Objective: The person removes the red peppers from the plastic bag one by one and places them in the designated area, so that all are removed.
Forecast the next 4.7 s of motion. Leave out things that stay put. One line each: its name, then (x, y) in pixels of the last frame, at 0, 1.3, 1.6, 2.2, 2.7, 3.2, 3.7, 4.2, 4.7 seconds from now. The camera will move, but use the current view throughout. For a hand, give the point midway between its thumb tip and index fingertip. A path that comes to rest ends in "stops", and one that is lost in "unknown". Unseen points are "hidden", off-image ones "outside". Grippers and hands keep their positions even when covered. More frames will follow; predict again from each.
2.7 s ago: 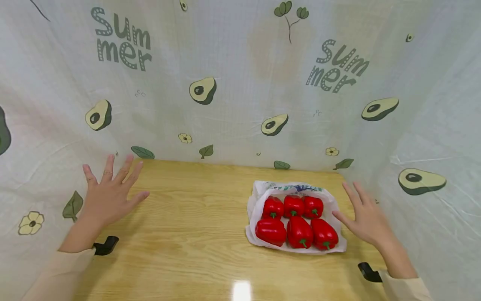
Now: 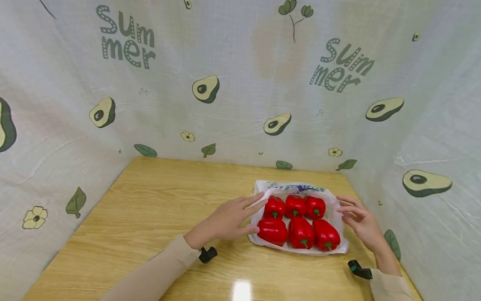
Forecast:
left hand: (265, 218) (285, 229) (285, 230) (284, 233) (284, 233) (284, 235) (283, 238) (281, 240) (279, 234)

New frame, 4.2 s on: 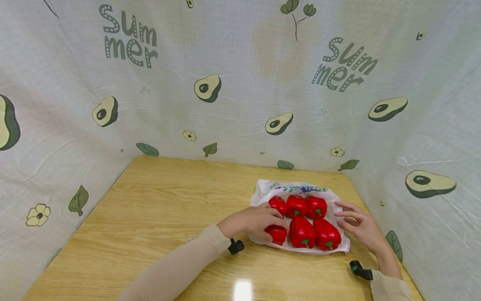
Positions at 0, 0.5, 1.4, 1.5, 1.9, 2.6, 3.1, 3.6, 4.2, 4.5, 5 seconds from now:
red bell pepper: (274, 232) (273, 231) (234, 195) (231, 194) (226, 189) (225, 193) (225, 193) (224, 192) (223, 192) (223, 190) (224, 186)
left hand: (282, 240) (280, 234) (239, 197) (235, 195) (230, 191) (229, 193) (231, 195) (230, 193) (227, 191) (226, 189) (226, 185)

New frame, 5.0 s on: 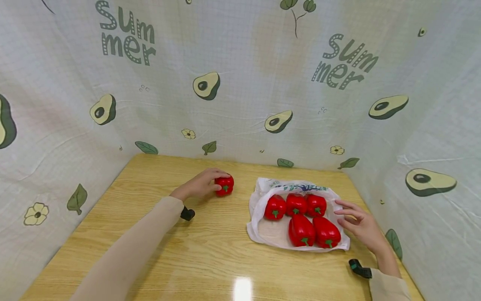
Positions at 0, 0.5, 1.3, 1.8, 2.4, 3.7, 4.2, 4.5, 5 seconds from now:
left hand: (226, 183) (225, 182) (242, 188) (268, 206) (295, 224) (309, 235) stops

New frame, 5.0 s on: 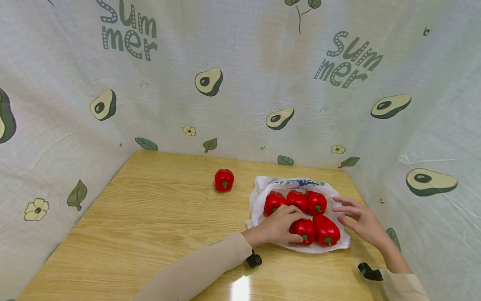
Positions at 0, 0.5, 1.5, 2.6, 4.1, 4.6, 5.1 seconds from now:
red bell pepper: (302, 231) (301, 229) (244, 195) (199, 178) stops
left hand: (309, 233) (307, 232) (247, 196) (201, 177) (198, 177) (205, 170) (244, 182)

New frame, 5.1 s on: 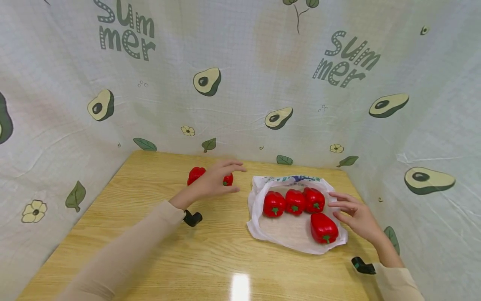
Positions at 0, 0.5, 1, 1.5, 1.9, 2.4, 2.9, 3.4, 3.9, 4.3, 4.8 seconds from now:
red bell pepper: (324, 228) (324, 228) (324, 228) (324, 228) (324, 228) (324, 229) (323, 228) (318, 227) (303, 219) (278, 206) (245, 184)
left hand: (243, 182) (284, 208) (311, 224) (326, 233) (330, 234) (332, 234) (331, 232) (324, 229) (307, 221) (283, 208) (246, 185)

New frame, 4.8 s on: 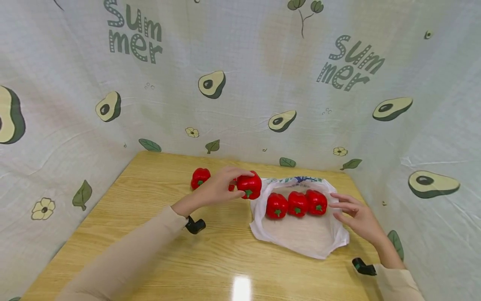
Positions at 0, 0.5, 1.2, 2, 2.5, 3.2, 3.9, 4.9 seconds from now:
red bell pepper: (249, 186) (218, 170) (187, 163) (177, 174) stops
left hand: (250, 187) (217, 170) (186, 163) (176, 174) (174, 176) (171, 177) (170, 175) (218, 179)

